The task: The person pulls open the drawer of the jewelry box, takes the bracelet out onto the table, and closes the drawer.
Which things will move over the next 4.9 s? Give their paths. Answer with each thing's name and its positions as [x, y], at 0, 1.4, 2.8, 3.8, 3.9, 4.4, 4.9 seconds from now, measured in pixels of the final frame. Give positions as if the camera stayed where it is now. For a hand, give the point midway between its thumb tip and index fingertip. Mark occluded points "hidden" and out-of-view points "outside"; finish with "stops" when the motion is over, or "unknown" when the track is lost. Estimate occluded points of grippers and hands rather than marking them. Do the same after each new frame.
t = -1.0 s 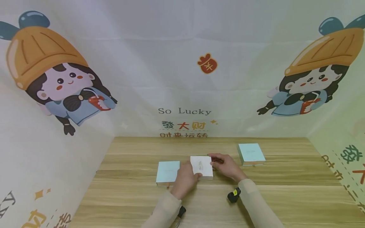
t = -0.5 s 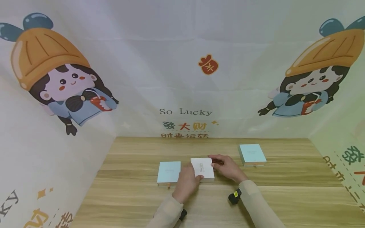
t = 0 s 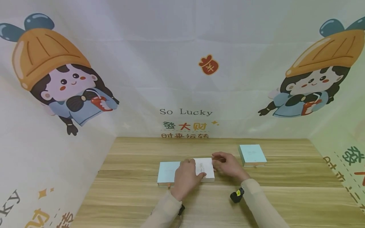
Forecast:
right hand: [206, 155] [208, 166] [215, 167] [221, 167] [221, 167] [223, 167] [226, 168]

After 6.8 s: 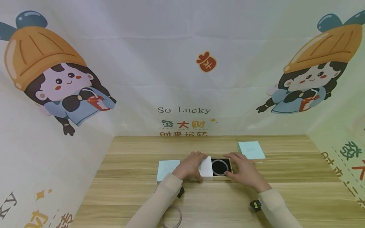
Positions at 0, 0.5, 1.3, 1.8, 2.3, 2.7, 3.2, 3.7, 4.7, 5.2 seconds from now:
translucent pale bangle bracelet: [220, 168] [219, 167] [216, 167] [217, 166] [218, 166] [220, 167] [214, 185] [206, 201] [208, 208] [208, 208]
right hand: [217, 160] [210, 163] [206, 164] [206, 163] [207, 163] [209, 164] [203, 177] [197, 196] [196, 202] [203, 187]

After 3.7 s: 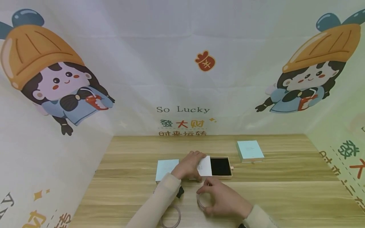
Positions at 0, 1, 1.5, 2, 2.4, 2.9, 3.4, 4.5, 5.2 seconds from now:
right hand: [196, 195] [195, 201] [202, 187] [210, 164] [220, 154] [225, 163] [224, 163] [219, 164] [217, 164]

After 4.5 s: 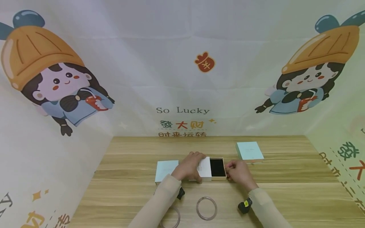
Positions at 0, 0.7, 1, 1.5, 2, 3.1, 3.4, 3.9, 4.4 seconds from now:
left hand: [198, 165] [198, 165] [198, 165] [198, 165] [198, 165] [198, 165] [196, 160] [190, 162] [191, 166]
right hand: [219, 165] [217, 166] [216, 165] [215, 166] [210, 165] [205, 164] [206, 160] [204, 156] [201, 160]

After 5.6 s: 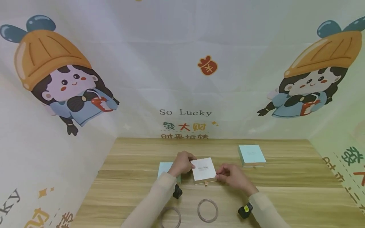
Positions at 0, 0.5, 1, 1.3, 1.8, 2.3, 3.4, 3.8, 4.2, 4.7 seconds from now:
left hand: [191, 160] [190, 159] [190, 159] [188, 159] [193, 155] [216, 146] [234, 145] [234, 147] [234, 148] [231, 152]
right hand: [210, 172] [209, 173] [208, 174] [208, 174] [216, 161] [237, 153] [250, 156] stops

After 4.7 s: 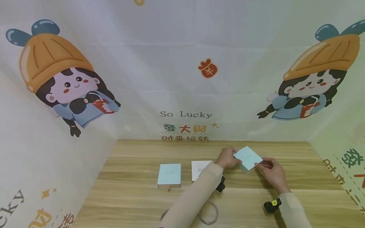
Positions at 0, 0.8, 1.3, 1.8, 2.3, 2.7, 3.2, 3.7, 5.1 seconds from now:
light blue jewelry box with drawer: [248, 158] [244, 165] [244, 168] [244, 170] [245, 170] [247, 170] stops
left hand: [231, 154] [227, 165] [229, 168] [228, 167] [231, 162] [236, 163] [235, 166] stops
right hand: [249, 158] [244, 158] [242, 159] [241, 158] [244, 157] [245, 162] [245, 165] [246, 166] [257, 166]

